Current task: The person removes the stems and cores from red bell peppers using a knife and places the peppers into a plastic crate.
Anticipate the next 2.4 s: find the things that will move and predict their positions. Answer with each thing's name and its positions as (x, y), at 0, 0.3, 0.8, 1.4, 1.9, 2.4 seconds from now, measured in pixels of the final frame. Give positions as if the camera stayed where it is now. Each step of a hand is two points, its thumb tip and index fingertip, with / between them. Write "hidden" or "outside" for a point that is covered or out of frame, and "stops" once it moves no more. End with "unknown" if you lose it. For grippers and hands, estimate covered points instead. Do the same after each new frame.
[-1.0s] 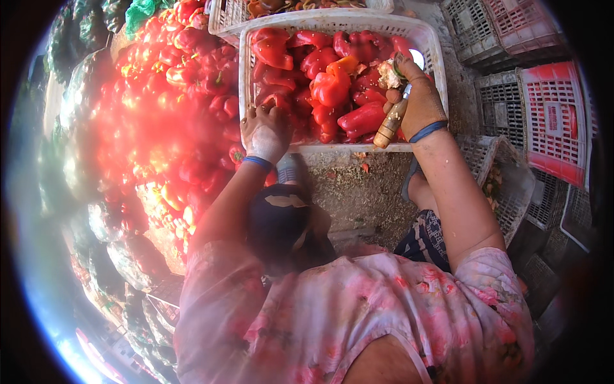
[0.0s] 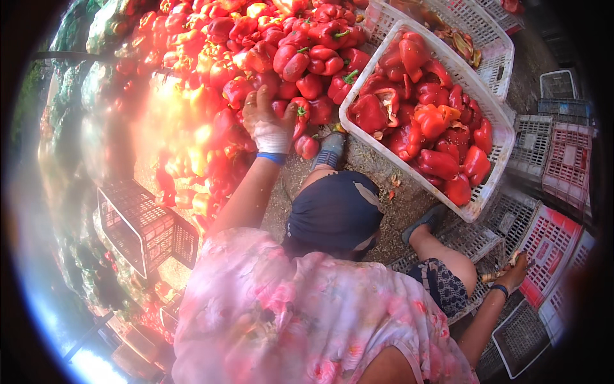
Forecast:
knife with wooden handle: (501, 272) (501, 263) (499, 239) (487, 181) (496, 174) (504, 168)
red bell pepper: hidden hidden (215, 106) (462, 132) (471, 181) (491, 152)
left hand: (294, 106)/(266, 89) (237, 116)/(220, 117) (234, 107)/(238, 107) (468, 149)/(470, 131) (482, 171)/(487, 166) (492, 173)/(495, 126)
right hand: (530, 249)/(523, 251) (483, 288)/(484, 304) (508, 259)/(515, 259) (473, 188)/(490, 177) (490, 289)/(486, 290) (498, 176)/(524, 149)

